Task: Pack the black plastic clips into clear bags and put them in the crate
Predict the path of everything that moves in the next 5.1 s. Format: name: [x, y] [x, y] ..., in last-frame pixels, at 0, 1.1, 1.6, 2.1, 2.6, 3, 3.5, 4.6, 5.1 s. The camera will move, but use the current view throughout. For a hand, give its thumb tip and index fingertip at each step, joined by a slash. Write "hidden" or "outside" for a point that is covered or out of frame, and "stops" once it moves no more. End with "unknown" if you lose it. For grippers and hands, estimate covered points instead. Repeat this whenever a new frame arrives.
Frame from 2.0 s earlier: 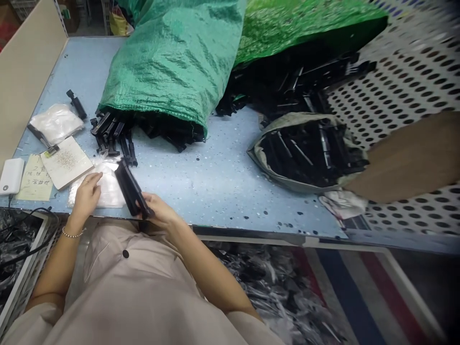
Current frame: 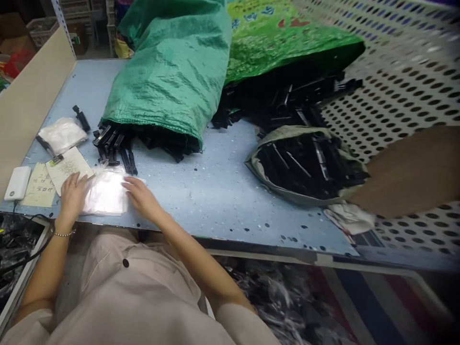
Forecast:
bunch of black plastic clips: hidden [147, 166] [163, 195] [153, 180] [155, 194] [170, 201] stops
bunch of black plastic clips: hidden hidden hidden hidden hidden hidden [177, 158] [153, 201] hidden
left hand: [83, 190]/[89, 176] [98, 192]/[100, 177] [161, 188]/[153, 172] [160, 187]/[141, 160] [150, 189]/[142, 172] [157, 192]/[159, 181] [158, 182]/[156, 169] [149, 191]/[148, 183] [163, 183]/[158, 167]
right hand: [131, 193]/[125, 186] [154, 169]/[149, 169] [174, 178]/[169, 192] [155, 214]/[155, 218] [174, 158]/[168, 158] [190, 151]/[186, 142] [177, 169]/[176, 169] [176, 159]/[177, 156] [174, 185]/[169, 188]

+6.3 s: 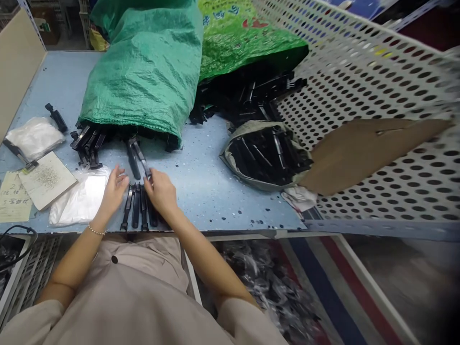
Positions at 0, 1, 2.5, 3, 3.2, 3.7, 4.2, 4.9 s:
bunch of black plastic clips: [153, 209] [153, 209] [153, 209] [174, 197] [190, 193] [196, 192] stops
bunch of black plastic clips: [143, 207] [143, 207] hidden hidden [176, 195] [184, 193] stops
bunch of black plastic clips: [132, 207] [132, 207] [132, 207] [150, 206] [162, 201] [172, 196] stops
bunch of black plastic clips: [137, 159] [120, 189] [158, 203] stops
bunch of black plastic clips: hidden hidden [118, 192] [117, 202] [129, 205] [126, 193] [110, 184] [131, 210]
left hand: [125, 176]/[120, 164] [119, 183]/[117, 177] [121, 187]/[110, 168] [121, 196]/[118, 182] [131, 197]/[126, 184] [104, 198]/[102, 199] [89, 199]/[93, 199] [109, 201]/[113, 183]
right hand: [145, 178]/[146, 170] [128, 196]/[131, 204] [131, 183]/[132, 192] [149, 208]/[146, 196] [163, 203]/[157, 192] [129, 218]/[127, 207] [112, 199]/[110, 199] [142, 225]/[134, 229]

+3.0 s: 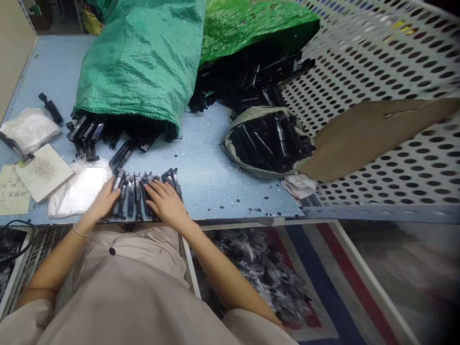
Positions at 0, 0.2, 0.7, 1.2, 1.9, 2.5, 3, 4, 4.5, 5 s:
bunch of black plastic clips: [172, 187] [189, 182] [195, 181] stops
bunch of black plastic clips: [149, 196] [161, 191] [171, 185] stops
bunch of black plastic clips: [126, 196] [126, 196] [126, 196] [126, 196] [126, 196] [126, 196] [126, 196] [126, 196] [135, 191] [125, 182]
bunch of black plastic clips: [115, 194] [128, 196] [123, 184] [107, 175] [129, 200] [139, 199] [154, 190] hidden hidden hidden
clear plastic bag: hidden hidden hidden hidden [111, 182] [127, 177] [152, 180] hidden hidden hidden
left hand: [119, 187]/[116, 173] [129, 188]/[124, 175] [102, 190]/[100, 191] [87, 192]/[90, 191] [107, 192]/[110, 175] [127, 195]/[126, 178] [141, 208]/[148, 196] [100, 192]/[96, 191] [90, 188]/[84, 188] [91, 195]/[99, 189]
right hand: [148, 198]/[144, 186] [161, 193]/[155, 182] [127, 208]/[125, 198] [109, 190]/[108, 190] [140, 215]/[132, 219] [149, 216]/[143, 211] [159, 206]/[159, 190] unknown

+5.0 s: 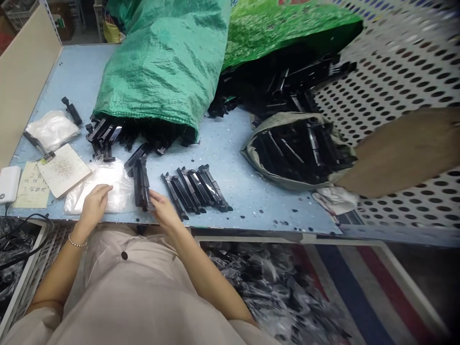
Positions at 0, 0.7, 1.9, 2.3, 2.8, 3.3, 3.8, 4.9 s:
bunch of black plastic clips: [175, 196] hidden [152, 207] [146, 204] [144, 207] [139, 205] [143, 196] [143, 197]
bunch of black plastic clips: [142, 183] [166, 194] hidden hidden hidden hidden hidden hidden
clear plastic bag: [115, 187] [171, 191] hidden hidden hidden hidden hidden hidden
clear plastic bag: hidden hidden [113, 179] [112, 179] [118, 180] [117, 180] [142, 179] [144, 192]
left hand: [107, 194]/[114, 188] [153, 220]/[161, 204] [103, 160]/[105, 157] [107, 176]/[100, 162] [140, 197]/[141, 198] [132, 189]/[134, 188] [145, 205]/[135, 188] [159, 164]/[161, 164]
right hand: [140, 198]/[139, 199] [170, 207]/[177, 182] [164, 215]/[155, 201] [155, 209]/[148, 199] [146, 207]/[144, 185] [145, 207]/[141, 185] [152, 195]/[154, 176] [147, 200]/[144, 188]

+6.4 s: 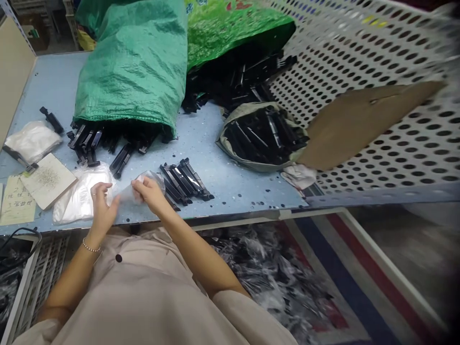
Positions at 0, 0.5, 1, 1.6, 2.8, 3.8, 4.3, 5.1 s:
bunch of black plastic clips: [172, 186] [172, 186] [172, 186] [172, 186] [198, 199] [176, 191] [309, 271] hidden
clear plastic bag: [137, 191] [135, 190] [144, 189] [144, 191] [160, 193] [170, 180] [306, 250] hidden
left hand: [124, 198]/[114, 185] [125, 186]/[125, 187] [131, 191]/[131, 191] [136, 193]/[130, 194] [145, 188]/[148, 181] [152, 205]/[166, 193] [140, 218]/[148, 206] [95, 195]/[92, 197]
right hand: [129, 180]/[135, 188] [132, 185]/[131, 185] [142, 178]/[137, 184] [134, 187]/[135, 188] [195, 217]/[193, 216] [177, 201]/[189, 184] [297, 263]/[297, 267] [195, 193]/[193, 190]

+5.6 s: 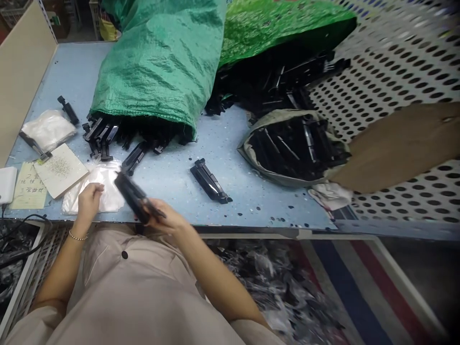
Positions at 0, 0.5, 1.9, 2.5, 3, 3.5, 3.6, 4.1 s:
bunch of black plastic clips: [211, 181] [211, 181] [211, 181] [211, 181] [189, 191] [167, 202] [163, 201] [171, 190]
clear plastic bag: [106, 186] [123, 185] hidden hidden hidden hidden hidden hidden
clear plastic bag: hidden hidden [134, 187] [149, 195] [153, 196] [152, 191] [152, 189] [167, 184]
left hand: [98, 189]/[101, 188] [119, 210]/[131, 197] [132, 194]/[131, 196] [146, 191]/[143, 195] [150, 198]/[159, 191] [156, 209]/[171, 192] [148, 199]/[156, 179] [150, 208]/[164, 193]
right hand: [142, 206]/[141, 206] [135, 205]/[136, 199] [226, 239]/[223, 238] [159, 192]/[169, 200] unknown

